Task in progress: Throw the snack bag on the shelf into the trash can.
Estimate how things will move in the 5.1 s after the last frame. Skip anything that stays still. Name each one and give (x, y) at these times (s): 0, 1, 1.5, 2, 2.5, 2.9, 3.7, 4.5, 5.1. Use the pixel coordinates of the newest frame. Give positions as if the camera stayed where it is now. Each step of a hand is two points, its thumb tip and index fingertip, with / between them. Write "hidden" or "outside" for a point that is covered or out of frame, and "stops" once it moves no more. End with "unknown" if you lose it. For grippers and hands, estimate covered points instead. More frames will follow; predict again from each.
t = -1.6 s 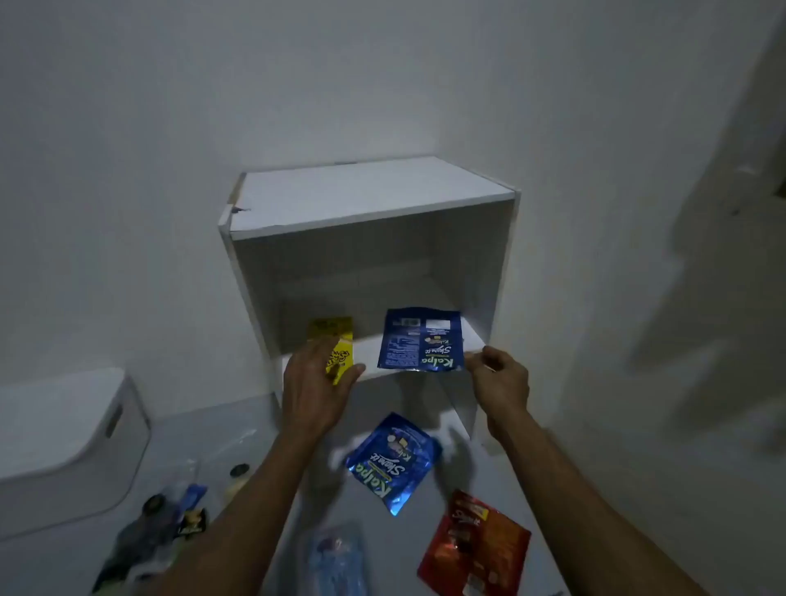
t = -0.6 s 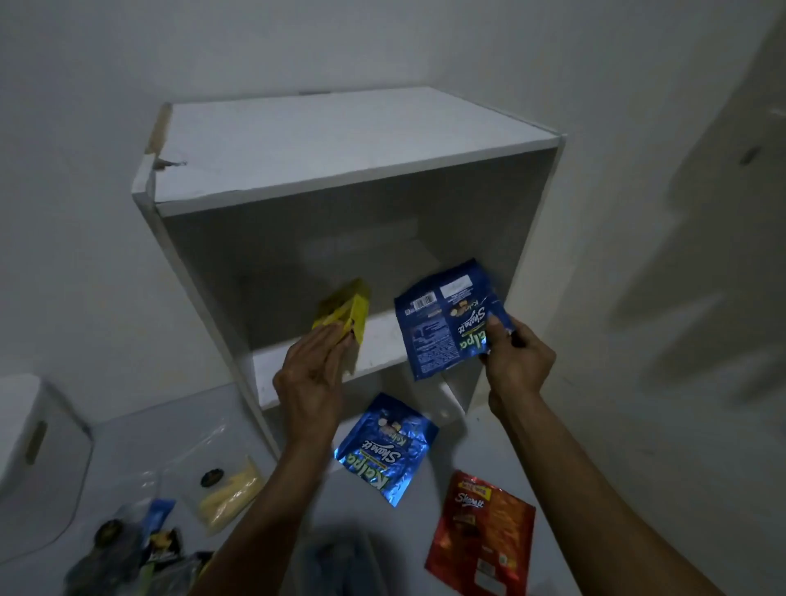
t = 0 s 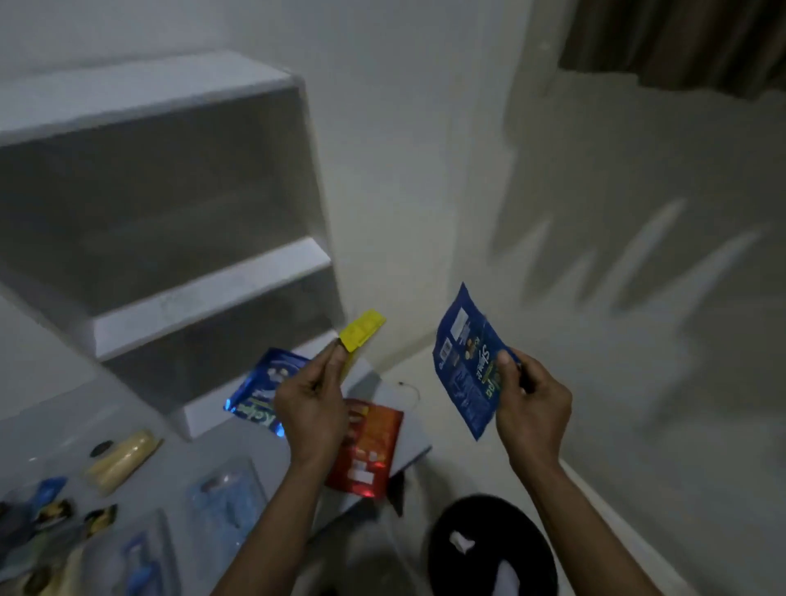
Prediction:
yellow snack bag: (359, 333) (471, 529) (467, 534) stops
blue Kalpa snack bag: (469, 361) (510, 561) (481, 585) stops
blue Kalpa snack bag: (267, 388) (267, 388) (267, 388) (267, 388) (267, 388) (267, 388) (284, 397) (285, 406) (442, 454)
red snack bag: (365, 447) (365, 447) (365, 447) (365, 447) (365, 447) (365, 447) (355, 451) (370, 435) (553, 522)
left hand: (337, 353)/(334, 340) (491, 514)/(481, 508) (506, 489)/(491, 479) (435, 437)/(418, 420) (264, 469)/(247, 456) (251, 402)/(235, 404) (246, 397)/(231, 399) (248, 390)/(245, 388) (419, 447)/(418, 452)
right hand: (507, 355)/(499, 350) (541, 540)/(544, 538) (558, 503)/(563, 500) (503, 434)/(509, 426) (367, 449)/(379, 434) (332, 407)/(349, 388) (337, 412)/(339, 403) (388, 390)/(387, 397) (609, 507)/(598, 506)

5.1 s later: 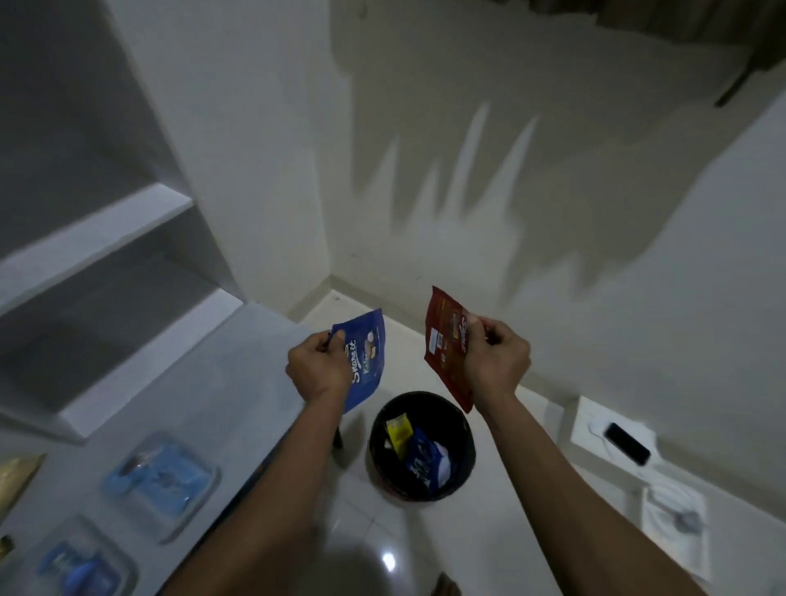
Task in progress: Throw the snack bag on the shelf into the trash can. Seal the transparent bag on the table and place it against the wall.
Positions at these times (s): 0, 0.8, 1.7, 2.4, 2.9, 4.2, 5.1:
blue Kalpa snack bag: (360, 358) (402, 422) (414, 458) (414, 458) hidden hidden hidden
red snack bag: (448, 347) (462, 415) hidden hidden hidden hidden hidden
left hand: (336, 333)/(337, 339) (415, 396)/(414, 401) (429, 378)/(412, 378) (269, 471)/(235, 469) outside outside outside
right hand: (478, 314)/(472, 320) (477, 398)/(472, 399) (471, 376)/(477, 375) (348, 416)/(350, 395) outside outside outside

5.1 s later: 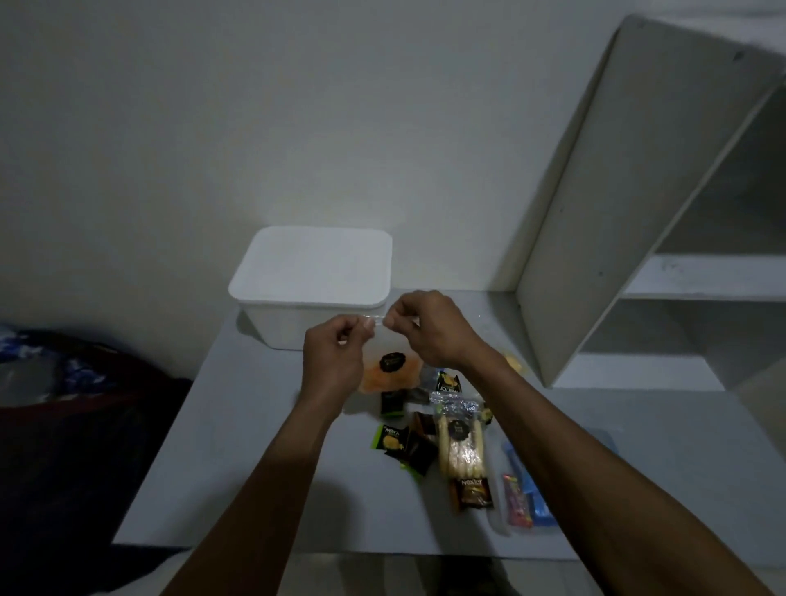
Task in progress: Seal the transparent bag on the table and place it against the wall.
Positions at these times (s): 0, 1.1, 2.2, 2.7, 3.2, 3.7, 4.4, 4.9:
clear bag of orange snacks: (391, 361) (396, 343) (411, 344) (416, 348) (405, 350) (399, 349) (391, 349) (404, 355)
left hand: (370, 319)/(376, 329) (378, 298)/(381, 311) (388, 297)/(392, 307) (392, 304)/(392, 307) (392, 295)/(399, 299) (399, 285)/(388, 299) (384, 306)/(389, 319) (379, 301)/(376, 287)
right hand: (385, 316)/(390, 326) (415, 298)/(418, 306) (423, 297)/(426, 307) (437, 309)/(449, 318) (417, 293)/(418, 308) (414, 300)/(413, 320) (410, 324)/(403, 334) (432, 318)/(423, 329)

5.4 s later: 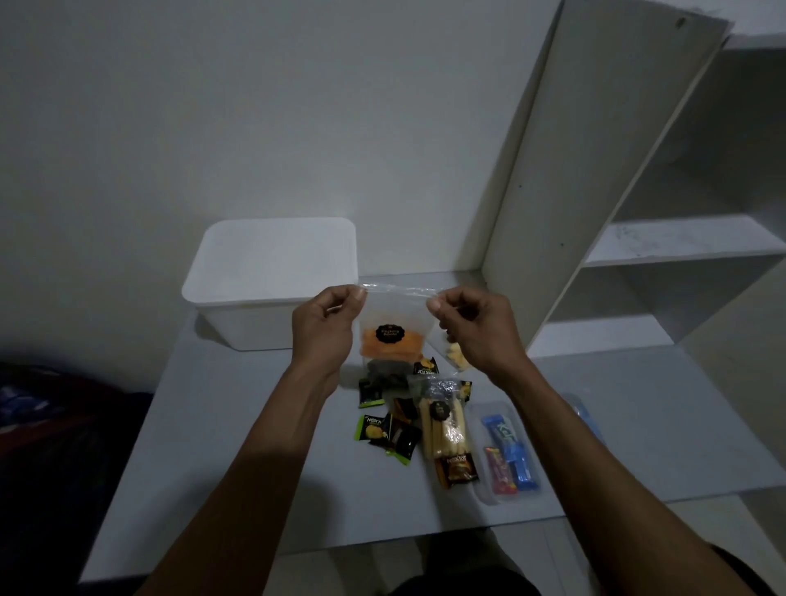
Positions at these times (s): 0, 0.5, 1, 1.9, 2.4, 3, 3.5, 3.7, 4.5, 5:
clear bag of orange snacks: (393, 328) (421, 280) (407, 245) stops
clear bag of pale wafer sticks: (442, 418) (442, 418) (442, 418) (442, 418) (442, 418) (434, 399) (424, 302) (424, 286) (427, 283) (430, 273)
left hand: (362, 289)/(363, 291) (398, 265)/(398, 264) (387, 244)/(387, 242) (397, 247)/(391, 253) (412, 361)/(408, 372) (412, 363)/(417, 364) (403, 267)/(410, 271) (402, 247)/(408, 250) (406, 242)/(411, 245) (413, 238)/(419, 236)
right hand: (432, 301)/(432, 306) (452, 265)/(452, 271) (425, 243)/(427, 247) (429, 261)/(434, 258) (455, 364)/(461, 356) (448, 362)/(450, 346) (414, 268)/(417, 271) (413, 248)/(420, 253) (431, 239)/(434, 245) (443, 236)/(446, 241)

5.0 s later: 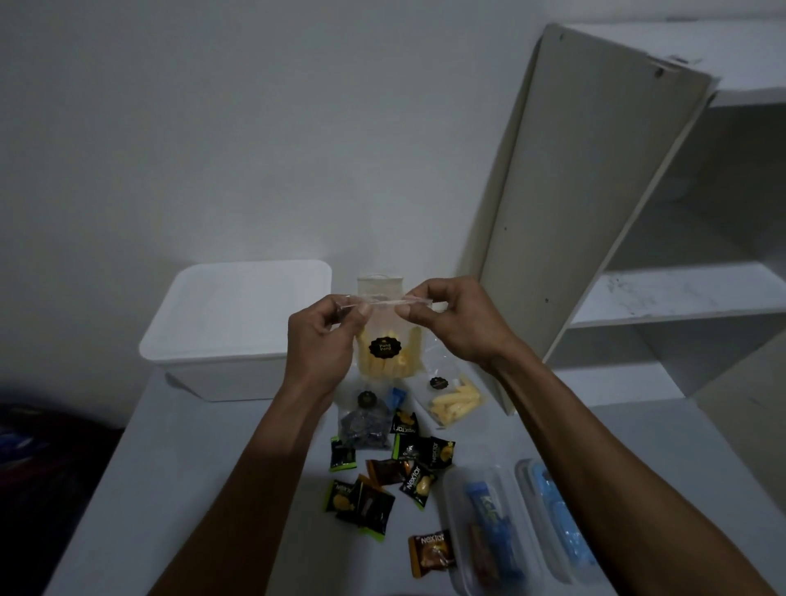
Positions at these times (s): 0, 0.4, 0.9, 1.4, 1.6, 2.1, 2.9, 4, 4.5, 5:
clear bag of pale wafer sticks: (388, 343) (392, 334) (401, 330) (408, 340) (404, 346) (398, 344) (386, 348) (415, 382) (430, 303) (432, 298)
left hand: (366, 306)/(370, 306) (369, 301)/(371, 298) (384, 295)/(384, 293) (381, 295)/(386, 299) (383, 298)/(392, 302) (376, 297)/(382, 309) (379, 330)/(389, 336) (382, 341)/(383, 338) (410, 283)/(410, 281) (416, 287)/(416, 284)
right hand: (398, 305)/(403, 310) (413, 293)/(410, 295) (429, 284)/(425, 288) (418, 290)/(418, 305) (411, 292)/(412, 309) (395, 309)/(397, 327) (402, 327)/(400, 344) (457, 348)/(455, 348) (458, 281)/(459, 283) (455, 284)/(455, 285)

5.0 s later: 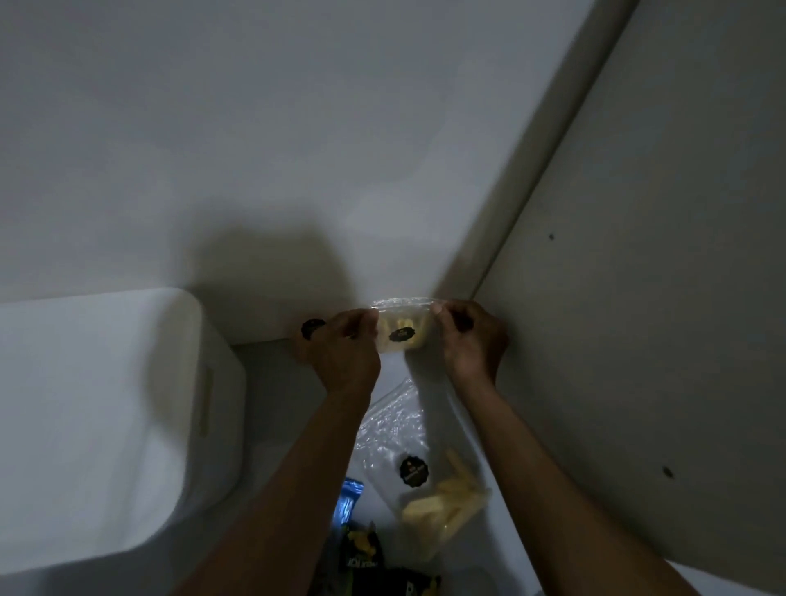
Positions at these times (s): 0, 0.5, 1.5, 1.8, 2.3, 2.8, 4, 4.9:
clear bag of dark snacks: hidden hidden (299, 553) outside hidden hidden hidden hidden
left hand: (373, 315)/(373, 312) (368, 312)/(365, 320) (268, 517)/(269, 516) outside outside unknown
right hand: (440, 306)/(441, 309) (439, 308)/(444, 309) (328, 484)/(345, 461) (328, 552)/(332, 544) outside unknown

